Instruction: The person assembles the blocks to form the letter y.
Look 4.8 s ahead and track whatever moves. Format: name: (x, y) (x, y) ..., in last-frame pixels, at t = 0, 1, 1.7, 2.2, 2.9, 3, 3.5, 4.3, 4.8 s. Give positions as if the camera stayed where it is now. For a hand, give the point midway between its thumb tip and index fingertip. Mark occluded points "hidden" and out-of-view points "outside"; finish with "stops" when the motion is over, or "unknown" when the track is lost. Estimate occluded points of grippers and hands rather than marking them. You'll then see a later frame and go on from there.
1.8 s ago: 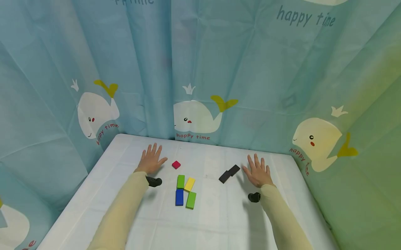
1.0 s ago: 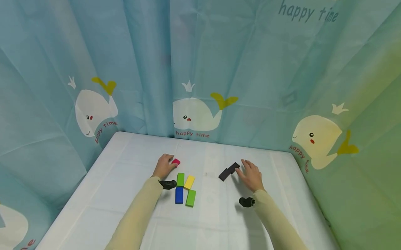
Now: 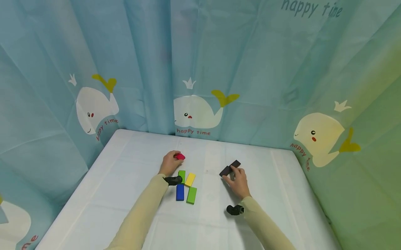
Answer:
small red square block: (180, 157) (198, 159) (211, 169) (212, 172) stops
left hand: (189, 157) (208, 159) (220, 169) (222, 172) stops
right hand: (235, 172) (234, 168) (237, 164) (237, 164) (233, 169) (233, 168) (230, 169) (229, 169) (240, 160)

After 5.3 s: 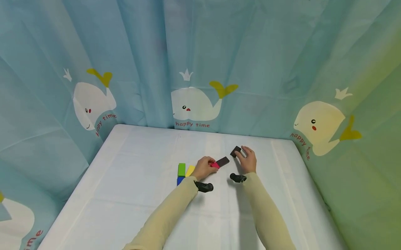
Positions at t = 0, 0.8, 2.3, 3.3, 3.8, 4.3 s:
right hand: (247, 149) (243, 152) (240, 149) (238, 155) stops

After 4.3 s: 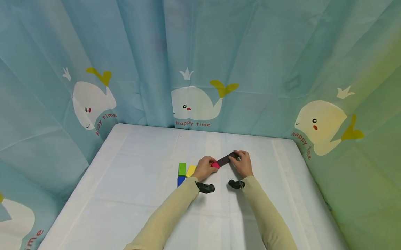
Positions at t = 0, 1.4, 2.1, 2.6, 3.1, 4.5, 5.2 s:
green rectangular block: (182, 169) (182, 169) (182, 169) (182, 168) (182, 169) (182, 165) (186, 152)
left hand: (225, 166) (225, 166) (215, 158) (194, 166) (193, 169) (193, 165) (196, 153)
right hand: (240, 155) (240, 155) (238, 158) (229, 162) stops

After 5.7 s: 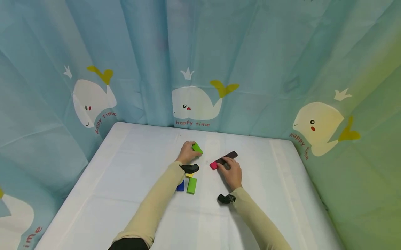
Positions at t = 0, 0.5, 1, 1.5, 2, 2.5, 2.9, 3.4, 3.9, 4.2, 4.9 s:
green rectangular block: (197, 149) (203, 154) (208, 156) stops
left hand: (205, 149) (210, 152) (216, 155) (216, 156) (216, 156) (216, 156) (216, 155) (205, 150) (201, 162) (201, 167) (201, 169)

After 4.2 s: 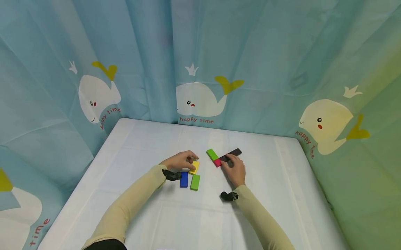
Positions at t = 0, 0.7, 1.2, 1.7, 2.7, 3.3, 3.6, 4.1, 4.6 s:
yellow rectangular block: (195, 167) (195, 167) (193, 160) (193, 160) (199, 142) (200, 145) (203, 144) (206, 144) (206, 144)
left hand: (205, 164) (204, 166) (201, 158) (201, 160) (206, 142) (206, 144) (209, 143) (212, 144) (213, 145)

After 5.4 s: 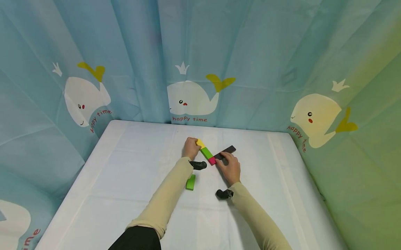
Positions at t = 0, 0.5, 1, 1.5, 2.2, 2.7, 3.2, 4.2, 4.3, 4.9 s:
green rectangular block: (190, 182) (190, 182) (190, 182) (190, 182) (190, 182) (190, 182) (191, 183) (197, 163) (198, 163) (203, 165)
left hand: (207, 144) (207, 143) (205, 142) (205, 149) (199, 173) (200, 180) (199, 184) (205, 163) (206, 163) (209, 165)

